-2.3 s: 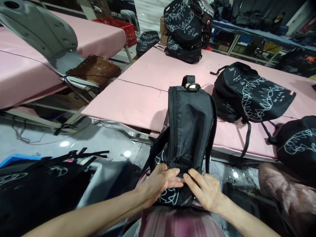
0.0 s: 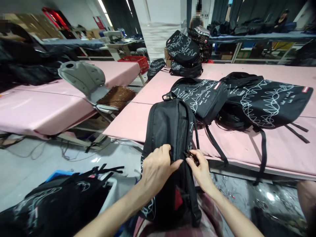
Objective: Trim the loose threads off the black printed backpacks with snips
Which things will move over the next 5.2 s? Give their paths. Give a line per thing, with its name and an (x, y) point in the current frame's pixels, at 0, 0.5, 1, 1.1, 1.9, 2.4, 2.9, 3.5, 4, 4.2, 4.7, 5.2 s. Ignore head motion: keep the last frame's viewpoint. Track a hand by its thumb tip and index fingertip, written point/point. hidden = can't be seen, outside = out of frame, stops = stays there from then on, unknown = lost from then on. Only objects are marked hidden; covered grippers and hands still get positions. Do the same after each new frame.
black backpack with white scribble print: (170, 158) (166, 159) (165, 160) (165, 161) (165, 160) (165, 161) (164, 161) (163, 163) (167, 163) (168, 132) (177, 127) (168, 125)
small black thread snips: (192, 157) (182, 155) (179, 155) (180, 154) (181, 156) (182, 155) (181, 156) (184, 160) (199, 153) (214, 164) (226, 135) (215, 98)
left hand: (176, 159)/(168, 151) (165, 153)/(162, 148) (165, 154)/(162, 149) (165, 154)/(162, 149) (166, 154)/(163, 149) (166, 154)/(163, 149) (166, 154)/(163, 149) (161, 146)/(162, 147) (157, 131)/(157, 137) (137, 148)/(125, 174) (163, 133)/(164, 140) (163, 137)/(163, 144)
right hand: (189, 158)/(188, 153) (185, 156)/(184, 153) (184, 155)/(182, 153) (184, 156)/(182, 153) (186, 158)/(183, 153) (186, 157)/(183, 154) (185, 158)/(182, 155) (182, 154)/(180, 161) (193, 152)/(192, 140) (194, 156)/(194, 144) (217, 128)/(209, 124) (200, 93)/(202, 100)

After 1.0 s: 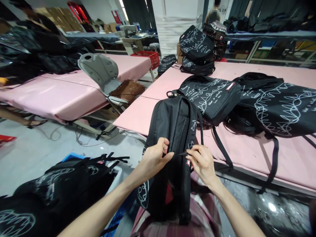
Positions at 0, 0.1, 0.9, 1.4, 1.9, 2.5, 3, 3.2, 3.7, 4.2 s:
black backpack with white scribble print: (170, 158) (170, 158) (170, 158) (170, 158) (169, 158) (168, 160) (172, 161) (178, 130) (186, 125) (178, 122)
small black thread snips: (185, 154) (185, 154) (186, 155) (187, 155) (186, 156) (189, 160) (206, 155) (223, 170) (243, 140) (234, 99)
left hand: (171, 151)/(168, 146) (171, 152)/(168, 146) (172, 152)/(169, 146) (172, 152)/(169, 146) (172, 152)/(169, 147) (168, 143)/(169, 144) (166, 128)/(164, 134) (147, 143)/(133, 168) (171, 131)/(171, 138) (171, 134)/(170, 141)
right hand: (189, 155)/(187, 152) (189, 155)/(187, 152) (191, 158)/(188, 153) (191, 157)/(189, 154) (190, 158)/(187, 154) (188, 154)/(185, 160) (199, 153)/(199, 141) (202, 158)/(201, 145) (233, 132)/(223, 127) (219, 92)/(218, 99)

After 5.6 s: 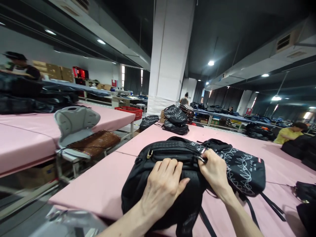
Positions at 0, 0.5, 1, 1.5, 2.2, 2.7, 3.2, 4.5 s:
black backpack with white scribble print: (165, 188) (162, 189) (165, 189) (161, 188) (163, 185) (173, 189) (165, 195) (190, 228)
small black thread snips: (202, 159) (203, 148) (189, 143) (175, 138) (195, 149) (186, 138) (190, 151) outside
left hand: (184, 174)/(180, 163) (181, 176)/(171, 159) (174, 185)/(175, 168) (160, 151)/(152, 158) (158, 147)/(155, 154) (166, 175)/(169, 165) (176, 199)/(170, 188) (168, 226)/(188, 209)
right hand: (203, 159)/(203, 163) (192, 144)/(188, 149) (163, 144)/(166, 148) (164, 148)/(167, 151) (187, 156)/(190, 163) (177, 143)/(185, 150) (181, 164)/(177, 153) outside/(248, 226)

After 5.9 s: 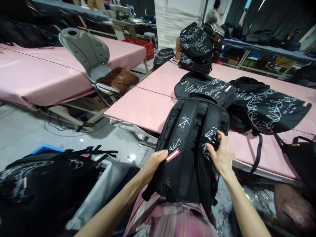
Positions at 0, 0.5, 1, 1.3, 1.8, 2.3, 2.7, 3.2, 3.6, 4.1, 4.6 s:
black backpack with white scribble print: (190, 151) (186, 154) (186, 153) (186, 152) (186, 155) (185, 157) (183, 158) stops
small black thread snips: (213, 139) (189, 152) (194, 157) (193, 156) (194, 156) (191, 154) (189, 144) (180, 144) (178, 144) stops
left hand: (171, 152)/(170, 162) (168, 149)/(172, 156) (175, 151)/(176, 159) (175, 152)/(177, 160) (173, 151)/(170, 163) (172, 151)/(168, 163) (166, 148)/(166, 159) (162, 147)/(167, 152) (162, 147)/(168, 152) (163, 148)/(170, 152) (164, 148)/(167, 154)
right hand: (209, 142)/(217, 132) (193, 155)/(191, 150) (196, 163)/(195, 158) (196, 161)/(194, 158) (196, 160)/(195, 156) (194, 159)/(193, 154) (194, 147)/(193, 142) (185, 142)/(181, 140) (184, 143)/(180, 143) (184, 145)/(178, 144) (186, 146)/(178, 144)

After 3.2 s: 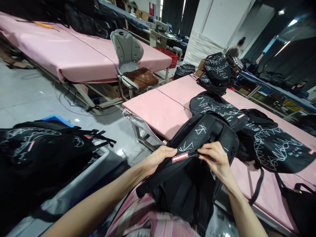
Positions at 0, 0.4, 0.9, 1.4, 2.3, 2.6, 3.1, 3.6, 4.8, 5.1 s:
small black thread snips: (196, 155) (193, 155) (194, 157) (196, 157) (192, 159) (190, 163) (206, 164) (206, 170) (208, 169) (204, 159)
left hand: (180, 152)/(181, 158) (180, 153)/(182, 159) (182, 154)/(184, 160) (182, 155)/(182, 161) (184, 156)/(184, 165) (187, 158)/(184, 167) (187, 159)/(183, 170) (190, 160)/(180, 170) (188, 157)/(187, 167) (186, 156)/(186, 166)
right hand: (201, 155)/(198, 151) (199, 156)/(195, 154) (200, 157)/(195, 155) (201, 158)/(197, 154) (200, 161)/(194, 157) (196, 165)/(190, 162) (212, 169)/(210, 162) (200, 167)/(200, 168) (206, 174)/(209, 161) (209, 161)/(208, 158)

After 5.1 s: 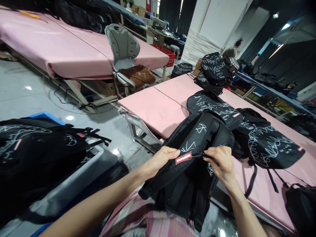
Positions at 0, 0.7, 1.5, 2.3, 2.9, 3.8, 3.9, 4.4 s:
small black thread snips: (200, 155) (198, 155) (188, 158) (202, 164) (205, 165) (204, 162) (205, 161) (202, 158)
left hand: (183, 153)/(182, 162) (183, 153)/(183, 161) (185, 153)/(176, 163) (188, 171)/(190, 162) (188, 170)/(190, 165) (186, 167)/(188, 167) (186, 168)/(189, 169) (180, 167)/(186, 164)
right hand: (205, 157)/(204, 155) (202, 156)/(202, 152) (192, 161)/(190, 158) (205, 171)/(204, 166) (209, 171)/(207, 167) (209, 167)/(207, 163) (207, 166)/(205, 164) (207, 160)/(205, 158)

